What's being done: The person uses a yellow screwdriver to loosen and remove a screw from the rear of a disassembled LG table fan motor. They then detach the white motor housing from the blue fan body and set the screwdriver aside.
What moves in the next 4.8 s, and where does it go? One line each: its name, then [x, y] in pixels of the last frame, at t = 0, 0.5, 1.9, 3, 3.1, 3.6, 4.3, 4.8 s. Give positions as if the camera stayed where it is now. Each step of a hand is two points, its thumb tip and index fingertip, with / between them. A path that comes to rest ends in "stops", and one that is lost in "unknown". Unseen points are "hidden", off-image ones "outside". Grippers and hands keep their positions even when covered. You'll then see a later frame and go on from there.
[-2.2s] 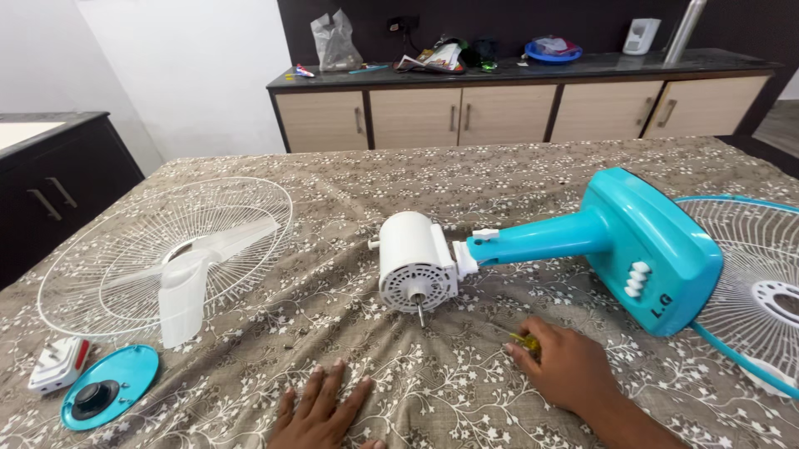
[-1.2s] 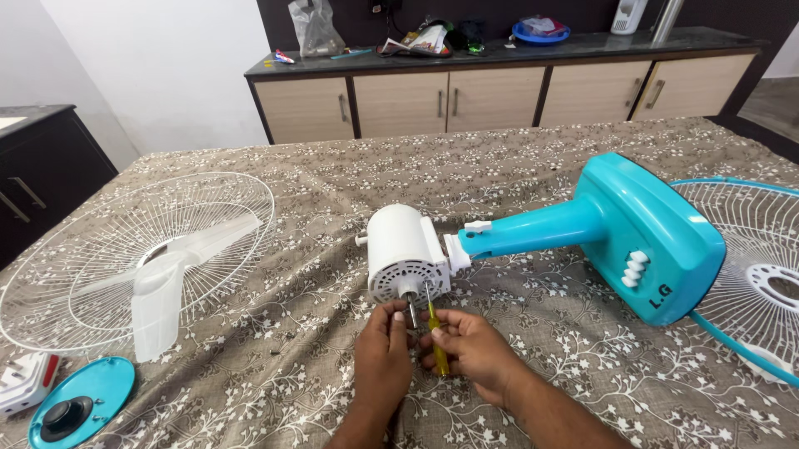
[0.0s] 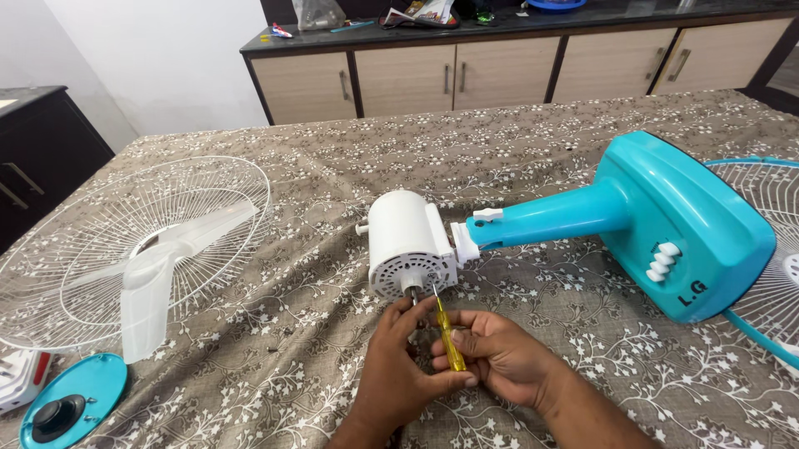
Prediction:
right hand: [454, 330]/[436, 322] [461, 332]/[438, 332] [459, 321]/[437, 324] [447, 313]/[429, 317] [464, 316]/[437, 326] [458, 328]/[435, 328] [461, 332]/[440, 330] [452, 323]/[436, 322]

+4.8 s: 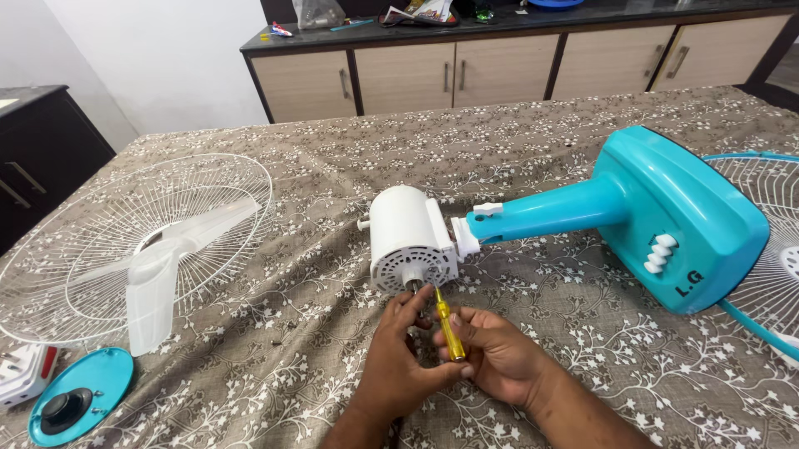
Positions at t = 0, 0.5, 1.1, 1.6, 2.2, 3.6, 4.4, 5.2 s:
yellow screwdriver: [447, 321] [449, 320] [448, 319] [447, 318] [445, 320] [432, 282] [458, 335] [449, 341]
small dark screw: hidden hidden hidden hidden hidden hidden [400, 306] [310, 323]
left hand: [469, 374]/[430, 285] [466, 372]/[429, 284] [467, 374]/[429, 285] [467, 374]/[428, 285] [461, 368]/[427, 286] [372, 293]/[372, 286] [405, 306]/[399, 298] [408, 332]/[412, 328]
right hand: [453, 314]/[437, 314] [454, 311]/[442, 311] [451, 310]/[443, 319] [451, 311]/[441, 319] [462, 317]/[440, 317] [434, 283]/[443, 272] [451, 340]/[459, 325] [436, 336]/[446, 322]

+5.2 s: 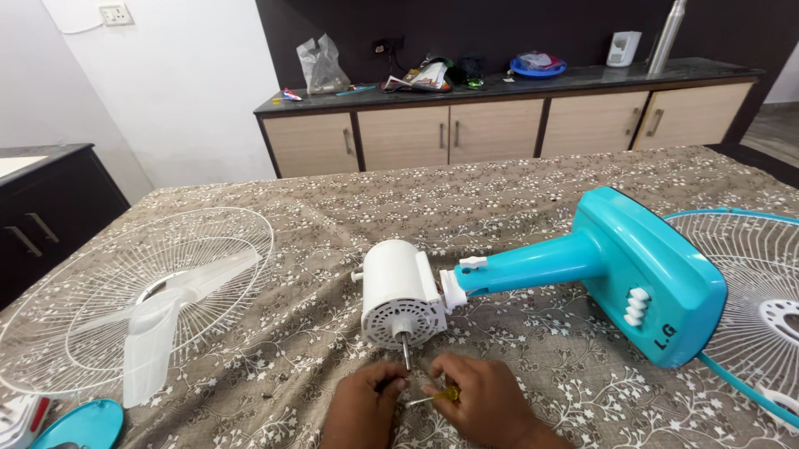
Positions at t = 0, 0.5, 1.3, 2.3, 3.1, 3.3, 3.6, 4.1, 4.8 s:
yellow screwdriver: [439, 395] [443, 384] [451, 370] [453, 361] [434, 370] [432, 366] [429, 367] [429, 368] [426, 332]
teal table fan body with white motor: [548, 262] [548, 262] [548, 262] [546, 252] [536, 252] stops
small dark screw: [304, 375] [258, 384] hidden [251, 398] stops
left hand: [400, 386]/[405, 381] [257, 386]/[254, 377] [406, 364]/[415, 362] [412, 328]/[382, 310] [420, 328]/[384, 325] [418, 331]/[385, 325] [419, 332]/[383, 325] [423, 333]/[385, 327] [402, 329]/[390, 324]
right hand: [427, 390]/[437, 375] [436, 390]/[442, 376] [438, 369]/[449, 356] [452, 366]/[450, 341] [445, 368]/[425, 383] [440, 364]/[424, 374] [436, 367]/[422, 373] [435, 354]/[422, 365] [428, 337]/[434, 353]

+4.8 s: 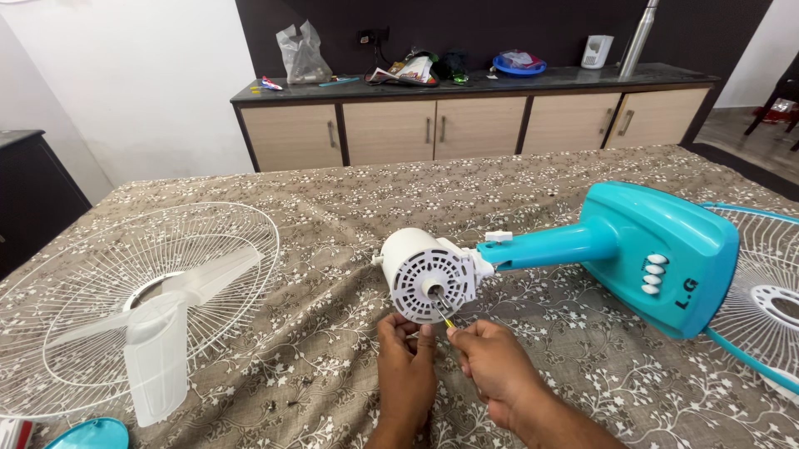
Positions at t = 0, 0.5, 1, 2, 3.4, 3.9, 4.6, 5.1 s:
yellow screwdriver: [452, 327] [457, 331] [463, 343] [447, 334] [454, 335] [451, 340] stops
left hand: [428, 324]/[413, 320] [478, 379]/[404, 301] [481, 378]/[403, 302] [475, 370]/[396, 302] [473, 365]/[398, 298] [475, 374]/[407, 303] [474, 370]/[399, 306] [478, 384]/[398, 307]
right hand: [454, 332]/[462, 348] [454, 321]/[451, 333] [459, 326]/[448, 333] [459, 333]/[439, 338] [461, 326]/[434, 345] [446, 320]/[438, 342] [449, 313]/[424, 342] [436, 330]/[430, 343]

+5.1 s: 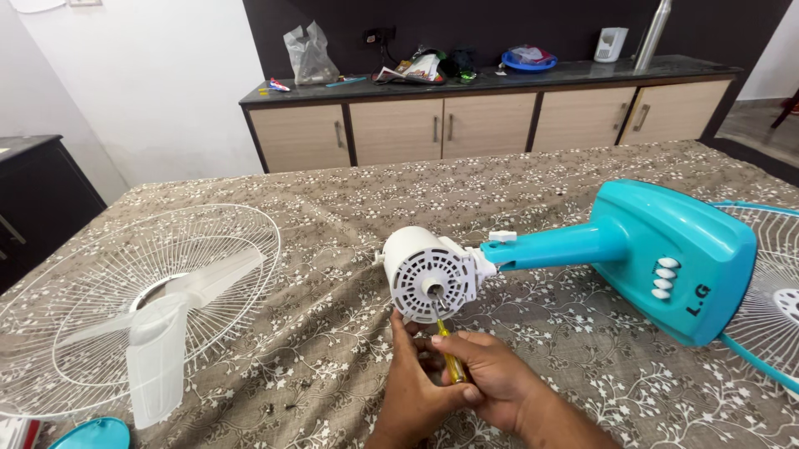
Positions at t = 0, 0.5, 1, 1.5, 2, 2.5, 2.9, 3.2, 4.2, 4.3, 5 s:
left hand: [478, 392]/[399, 311] [474, 383]/[394, 311] [477, 384]/[398, 310] [474, 380]/[400, 307] [470, 379]/[393, 309] [470, 378]/[394, 308] [475, 383]/[399, 307] [475, 382]/[392, 307] [469, 378]/[399, 308] stops
right hand: [437, 335]/[432, 348] [450, 313]/[424, 345] [442, 344]/[448, 355] [462, 347]/[446, 354] [460, 333]/[439, 347] [444, 323]/[433, 345] [439, 334]/[435, 339] [461, 337]/[439, 343] [439, 342]/[438, 345] [436, 337]/[435, 346] [456, 338]/[437, 348]

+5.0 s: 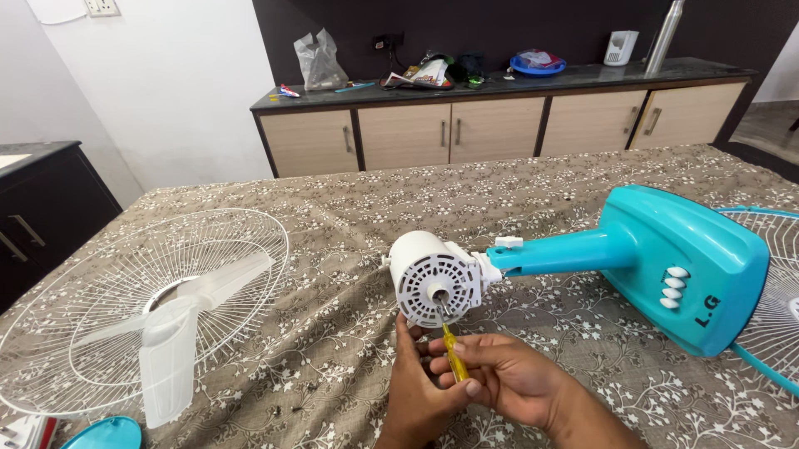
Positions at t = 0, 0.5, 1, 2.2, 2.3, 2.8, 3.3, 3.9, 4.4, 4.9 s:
yellow screwdriver: [452, 347] [449, 343] [456, 346] [449, 345] [451, 347] [455, 349] [451, 358] [446, 367] [447, 370] [451, 374]
teal table fan body with white motor: [578, 251] [578, 249] [582, 253] [578, 250] [580, 249] [583, 253] [590, 252] [596, 258] stops
left hand: [474, 379]/[405, 307] [469, 378]/[409, 308] [479, 378]/[408, 310] [473, 378]/[407, 307] [476, 379]/[404, 305] [486, 382]/[403, 310] [473, 369]/[430, 314] [455, 401]/[437, 395] [453, 393]/[461, 407] [446, 387]/[467, 409]
right hand: [464, 342]/[445, 351] [460, 327]/[437, 347] [470, 327]/[447, 348] [444, 332]/[437, 341] [447, 347]/[438, 346] [447, 345]/[448, 353] [446, 356]/[442, 361] [436, 372]/[442, 371] [461, 365]/[454, 379] [449, 366]/[446, 375]

